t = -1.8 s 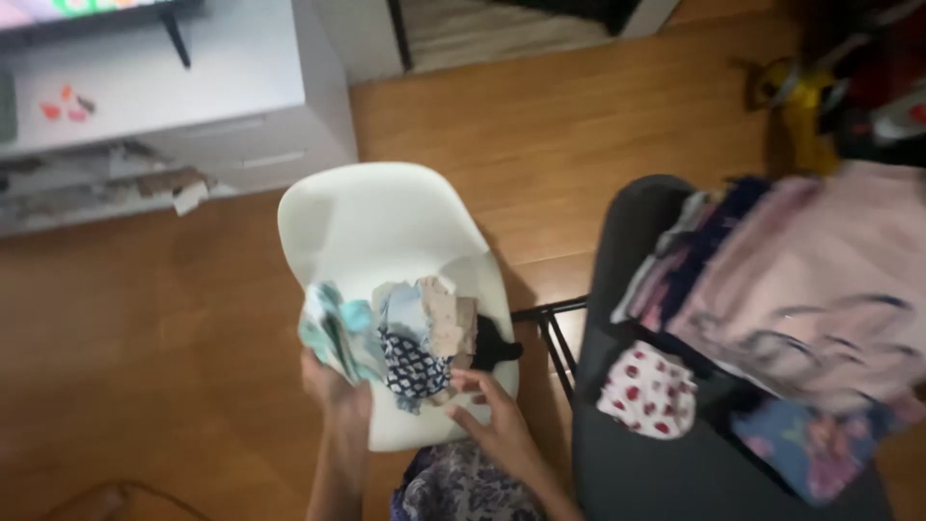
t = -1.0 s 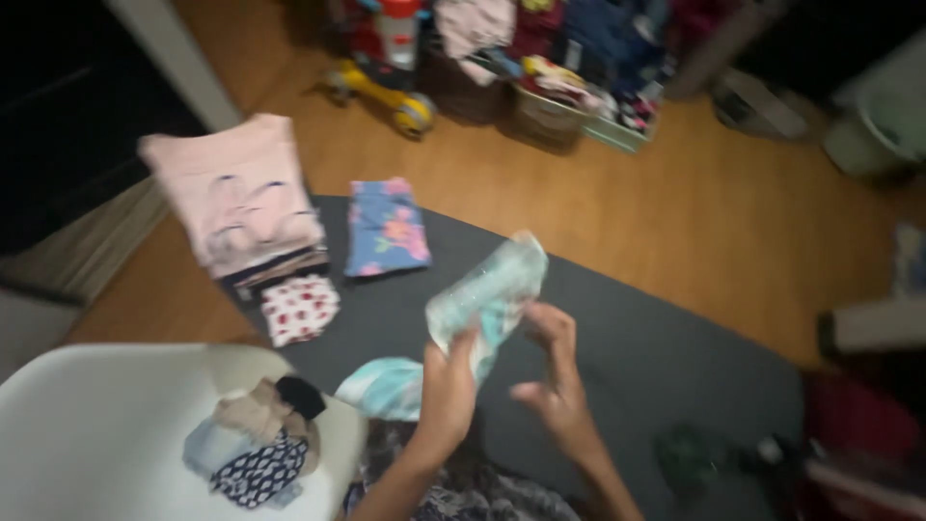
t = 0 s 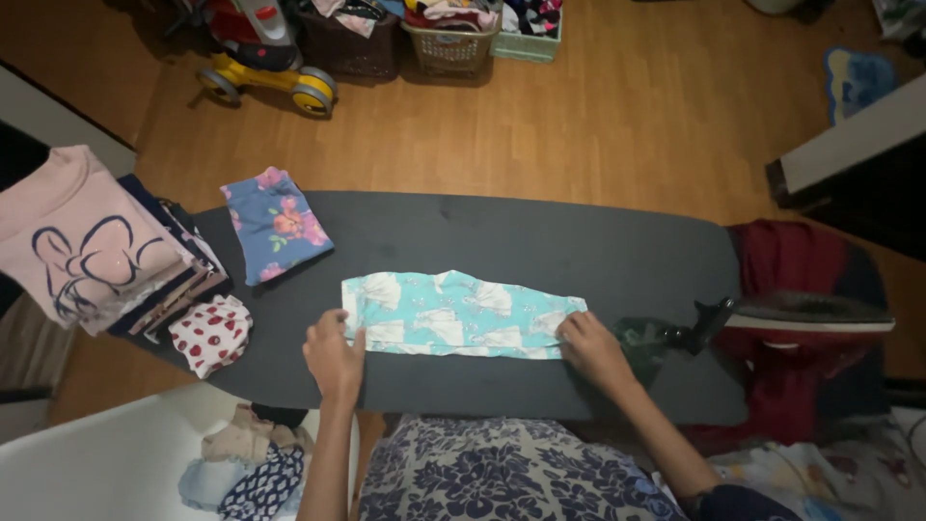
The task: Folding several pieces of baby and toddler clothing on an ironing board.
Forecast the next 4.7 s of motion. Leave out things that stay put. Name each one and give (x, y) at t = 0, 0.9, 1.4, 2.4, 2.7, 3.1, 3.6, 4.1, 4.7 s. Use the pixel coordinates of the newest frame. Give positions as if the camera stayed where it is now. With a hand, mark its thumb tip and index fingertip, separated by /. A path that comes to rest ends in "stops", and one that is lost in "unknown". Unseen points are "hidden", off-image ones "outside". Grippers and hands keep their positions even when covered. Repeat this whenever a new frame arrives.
turquoise and white patterned leggings: (460, 316) (453, 286) (453, 286) (464, 285) (461, 288) (462, 315) (469, 309) (472, 301) (466, 308)
green spray bottle: (654, 343) (657, 331) (521, 391) (681, 322) stops
left hand: (363, 330)/(341, 316) (377, 309)/(345, 279) (255, 304)/(276, 295) (386, 238)/(390, 221) (382, 240)/(379, 232) (355, 326)/(358, 314) (417, 314)/(414, 309) (496, 330)/(504, 284) (392, 305)/(355, 275)
right hand: (564, 348)/(563, 334) (688, 282)/(702, 269) (475, 328)/(484, 329) (605, 306)/(622, 297) (564, 237)/(561, 220) (593, 329)/(594, 324) (607, 332)/(606, 324) (505, 316)/(518, 279) (578, 319)/(598, 323)

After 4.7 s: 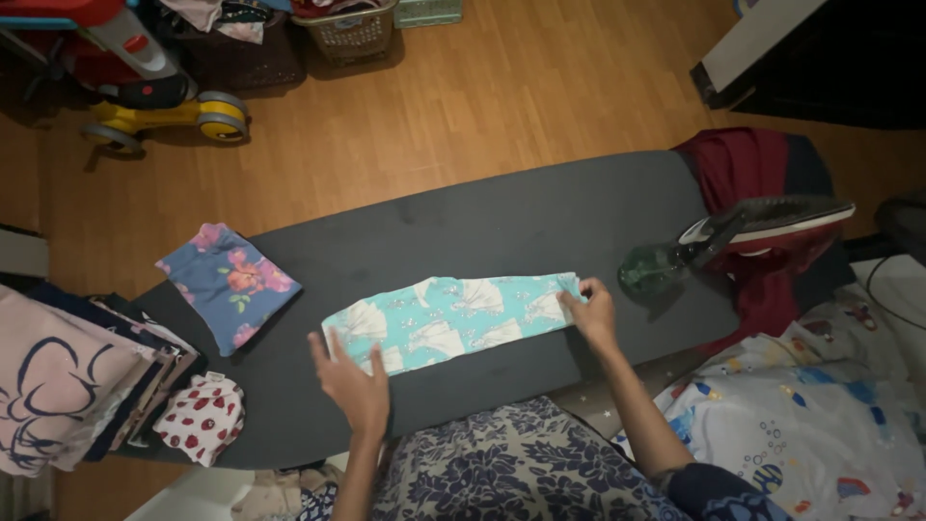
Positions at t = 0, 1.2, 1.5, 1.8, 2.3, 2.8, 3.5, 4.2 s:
turquoise and white patterned leggings: (449, 318) (384, 337) (384, 342) (387, 338) (297, 285) (243, 277) (236, 267) (236, 267)
left hand: (374, 346)/(326, 329) (371, 338)/(380, 330) (353, 353)/(340, 340) (362, 366)/(353, 375) (263, 334)/(250, 316) (235, 326)/(222, 325) (267, 471)/(261, 468) outside
right hand: (560, 296)/(579, 295) (389, 388)/(394, 361) (367, 408)/(355, 352) (364, 396)/(352, 344) (300, 272)/(293, 273) (244, 242)/(247, 239) (272, 359)/(262, 322) (294, 339)/(298, 316)

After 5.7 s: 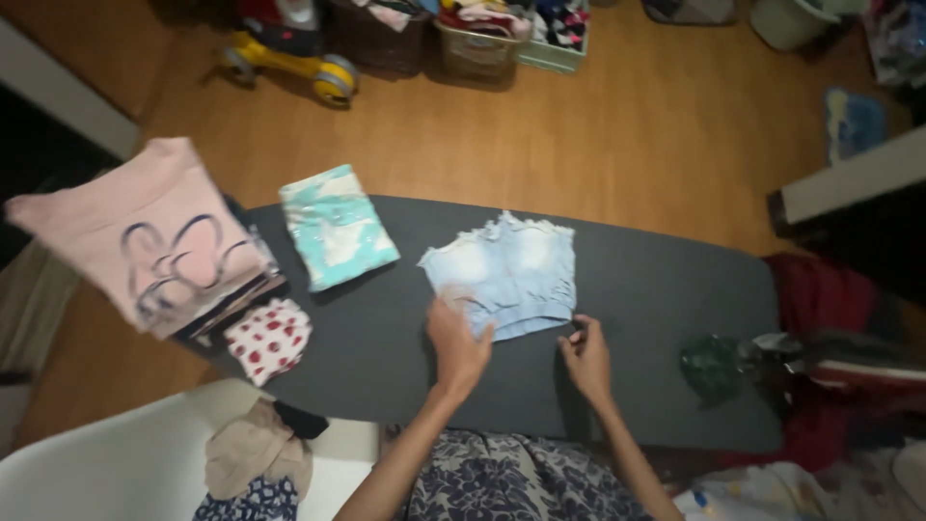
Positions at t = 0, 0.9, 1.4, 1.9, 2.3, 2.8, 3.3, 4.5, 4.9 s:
green spray bottle: (723, 365) (723, 365) (723, 365) (723, 365) (723, 365) (723, 365) (723, 365) (624, 422) (660, 456)
light blue denim shorts: (503, 275) (495, 290) (490, 291) (488, 292) (499, 287) (554, 268) (620, 228) (545, 308) (545, 295)
left hand: (493, 324)/(471, 298) (531, 364)/(534, 339) (523, 333)/(522, 322) (522, 343)/(524, 331) (508, 357)/(511, 351) (525, 332)/(511, 310) (530, 240)/(537, 218) (461, 338)/(458, 337) (536, 364)/(542, 342)
right hand: (564, 333)/(578, 316) (544, 342)/(541, 317) (538, 343)/(538, 312) (519, 346)/(540, 317) (528, 343)/(534, 316) (628, 242)/(612, 224) (642, 305)/(648, 267) (597, 345)/(599, 370) (654, 372)/(633, 383)

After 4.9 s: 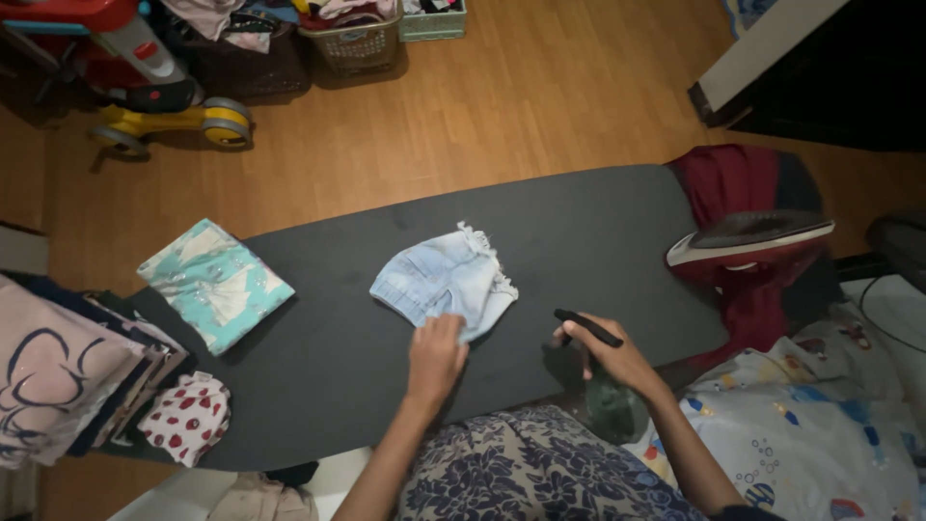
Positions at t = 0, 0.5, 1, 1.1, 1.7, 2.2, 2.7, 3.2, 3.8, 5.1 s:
green spray bottle: (611, 394) (547, 351) (613, 288) (611, 286) (628, 283) stops
light blue denim shorts: (444, 282) (431, 243) (427, 310) (427, 310) (443, 304) (445, 304) (467, 290) (466, 285) (470, 290) (462, 295)
left hand: (465, 348)/(463, 326) (389, 271)/(388, 255) (474, 332)/(469, 293) (458, 316)/(456, 293) (427, 330)/(410, 318) (490, 256)/(493, 248) (522, 242)/(515, 241) (483, 228)/(484, 221) (514, 234)/(503, 236) (504, 330)/(497, 270)
right hand: (568, 322)/(558, 336) (540, 270)/(531, 285) (632, 252)/(659, 239) (621, 266)/(669, 252) (489, 337)/(498, 320) (496, 335)/(507, 330) (511, 333)/(526, 340) (498, 297)/(514, 276) (511, 329)/(514, 327) (517, 326)/(528, 304)

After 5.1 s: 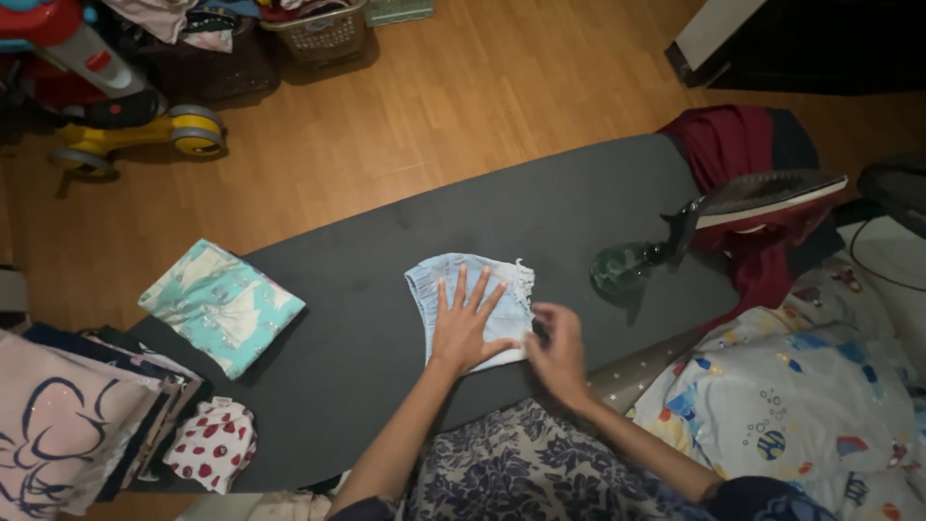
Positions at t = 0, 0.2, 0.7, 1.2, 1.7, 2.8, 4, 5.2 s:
light blue denim shorts: (469, 311) (470, 317) (470, 317) (465, 320) (467, 339) (440, 315) (447, 331) (191, 330)
left hand: (515, 342)/(502, 281) (500, 340)/(492, 285) (431, 304)/(400, 275) (492, 383)/(486, 333) (432, 368)/(445, 352) (391, 370)/(398, 347) (412, 346)/(397, 348) (225, 358)/(181, 341)
right hand: (527, 336)/(537, 312) (463, 315)/(464, 278) (506, 301)/(521, 266) (502, 289)/(504, 285) (517, 258)/(500, 254) (507, 323)/(488, 311) (457, 378)/(429, 361) (238, 311)/(231, 308)

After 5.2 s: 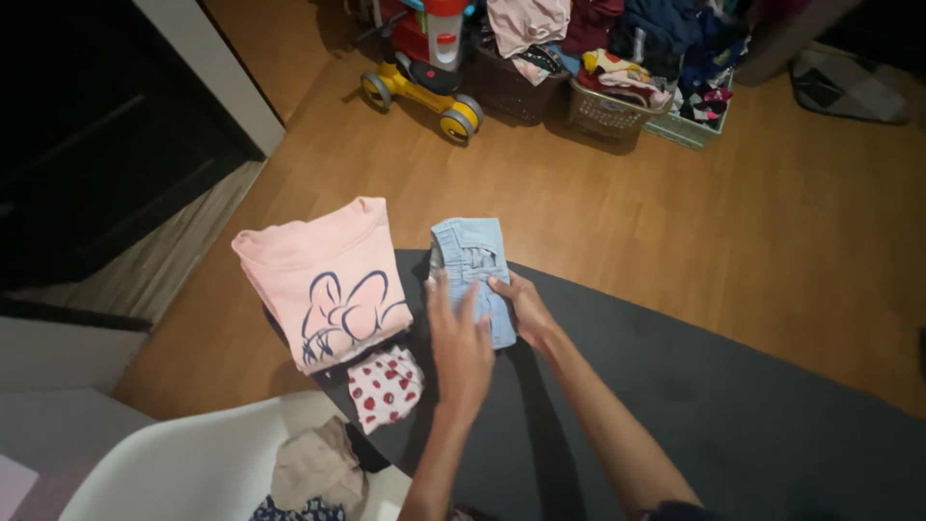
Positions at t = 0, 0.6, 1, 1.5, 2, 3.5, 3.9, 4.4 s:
navy and white patterned pants: (297, 511) (297, 511) (297, 511) (297, 511) (297, 511) (381, 465) (445, 436) (686, 421)
left hand: (484, 314)/(472, 280) (487, 275)/(473, 232) (484, 273)/(469, 233) (441, 357)/(439, 336) (281, 291)/(246, 279) outside/(389, 500) (391, 502)/(337, 450) (637, 408)/(628, 359)
right hand: (488, 279)/(475, 270) (460, 283)/(464, 237) (452, 283)/(468, 231) (456, 267)/(461, 228) (272, 308)/(255, 262) (344, 475)/(343, 475) (405, 458)/(391, 477) (874, 445)/(826, 424)

